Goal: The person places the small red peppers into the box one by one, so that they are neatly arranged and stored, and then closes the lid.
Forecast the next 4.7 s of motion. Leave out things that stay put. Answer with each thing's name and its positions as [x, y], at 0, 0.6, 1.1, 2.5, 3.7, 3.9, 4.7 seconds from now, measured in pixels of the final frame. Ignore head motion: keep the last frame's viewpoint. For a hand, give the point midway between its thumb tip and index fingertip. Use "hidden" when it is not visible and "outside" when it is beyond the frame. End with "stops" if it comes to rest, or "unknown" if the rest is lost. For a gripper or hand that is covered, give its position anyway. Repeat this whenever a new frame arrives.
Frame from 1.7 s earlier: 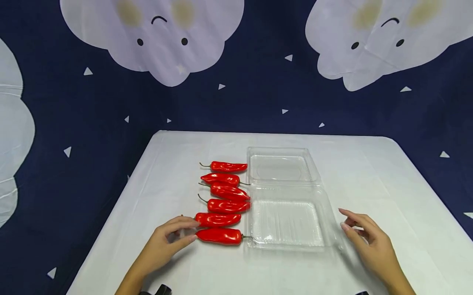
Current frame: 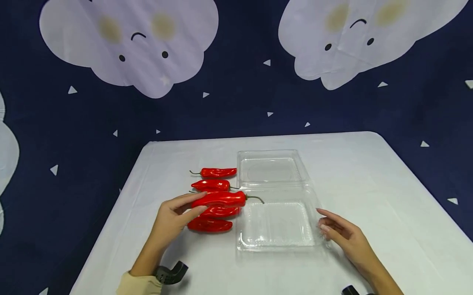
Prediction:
red pepper: [221, 199] [271, 200] [276, 203] [275, 208] stops
red pepper: [210, 225] [210, 225] [210, 225] [207, 220] [218, 204] [234, 205] [280, 222]
left hand: [206, 201] [265, 202] [263, 209] [197, 225] [205, 206] [221, 203] [274, 222]

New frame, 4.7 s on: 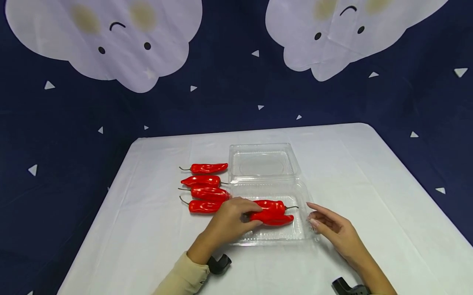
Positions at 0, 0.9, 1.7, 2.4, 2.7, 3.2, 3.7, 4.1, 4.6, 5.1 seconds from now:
red pepper: [207, 206] [207, 206] [207, 206] [209, 204] [208, 204] [209, 195] [258, 207] [272, 225] [274, 231] [275, 229]
left hand: [263, 218] [262, 209] [194, 200] [200, 208] [200, 208] [199, 198] [245, 207] [264, 227] [265, 229] [260, 220]

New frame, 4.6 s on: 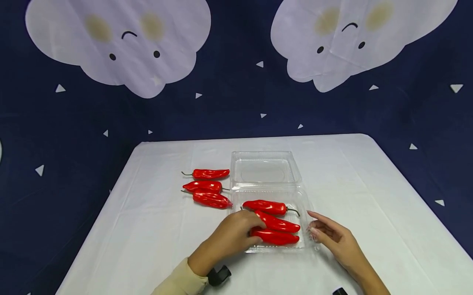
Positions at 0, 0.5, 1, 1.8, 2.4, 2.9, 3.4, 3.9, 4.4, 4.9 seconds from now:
red pepper: [212, 199] [212, 199] [212, 199] [212, 200] [200, 198] [244, 201] [280, 225] stops
left hand: [266, 235] [260, 226] [201, 192] [205, 203] [194, 202] [233, 206] [273, 229] [270, 224] [208, 187] [196, 188]

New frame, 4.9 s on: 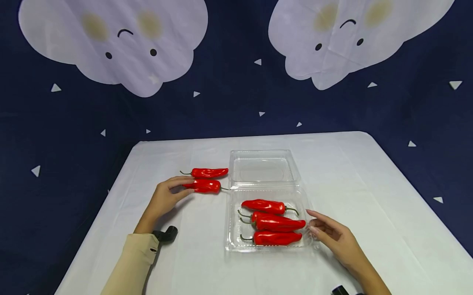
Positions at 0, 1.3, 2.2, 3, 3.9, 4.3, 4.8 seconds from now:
red pepper: [202, 186] [196, 178] [265, 192] [265, 200] [259, 198] stops
left hand: [194, 187] [183, 177] [253, 191] [255, 203] [197, 171] stops

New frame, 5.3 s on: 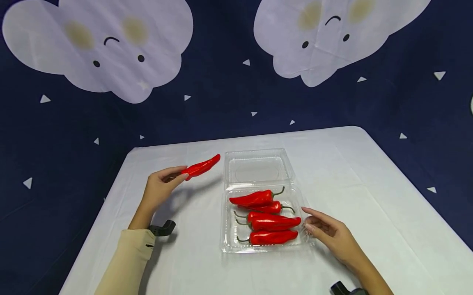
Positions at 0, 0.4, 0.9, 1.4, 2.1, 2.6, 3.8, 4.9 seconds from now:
red pepper: [201, 167] [243, 195] [275, 228] [278, 234] stops
clear plastic box with hinged lid: [261, 203] [261, 203] [261, 203] [261, 203] [261, 203] [262, 203] [267, 215] [266, 222]
left hand: [187, 172] [226, 198] [259, 233] [249, 217] [219, 174] [224, 176] [216, 202] [224, 234]

